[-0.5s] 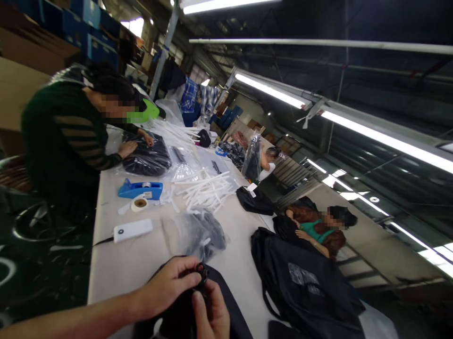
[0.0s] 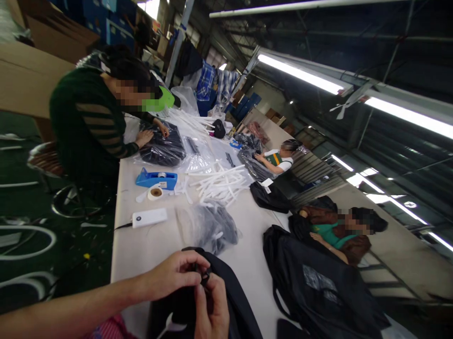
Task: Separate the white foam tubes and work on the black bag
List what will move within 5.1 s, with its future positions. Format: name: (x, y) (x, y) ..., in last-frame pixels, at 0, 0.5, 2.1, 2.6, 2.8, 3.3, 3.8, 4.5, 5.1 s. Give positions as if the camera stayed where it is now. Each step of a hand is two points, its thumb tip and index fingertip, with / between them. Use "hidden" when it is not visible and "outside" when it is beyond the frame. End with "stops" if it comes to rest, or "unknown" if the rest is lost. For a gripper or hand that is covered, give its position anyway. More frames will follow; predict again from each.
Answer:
black fabric bag: (198, 306) (198, 306) (189, 298) (177, 291) (177, 292) (176, 295) (177, 298) (182, 305) (183, 304)
black strap with clips: (200, 280) (185, 303) (162, 259) (155, 257) (156, 255) (155, 255) (163, 257) hidden hidden
left hand: (200, 284)/(209, 272) (192, 310)/(195, 303) (172, 289)/(166, 286) (159, 294)/(152, 288) (159, 293)/(151, 287) (155, 291)/(148, 288) (167, 260)/(162, 265) (171, 264)/(167, 266) (169, 264)/(166, 270)

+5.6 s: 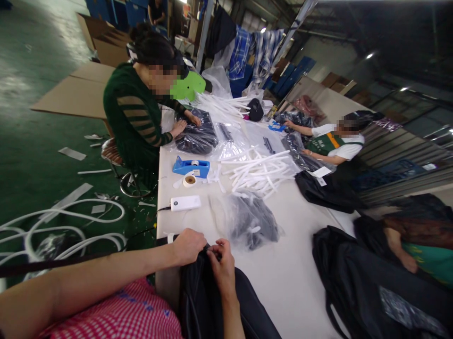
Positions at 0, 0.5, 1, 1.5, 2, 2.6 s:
black fabric bag: (216, 301) (222, 301) (227, 316) outside outside outside
black strap with clips: hidden (192, 246) (192, 228) hidden hidden hidden
left hand: (200, 249)/(200, 251) (190, 239)/(199, 234) (178, 225)/(183, 224) (229, 312)/(220, 331) (230, 315)/(244, 329) outside
right hand: (211, 251)/(216, 244) (217, 252)/(215, 247) (258, 304)/(257, 270) (280, 320)/(274, 322) outside/(281, 310) unknown

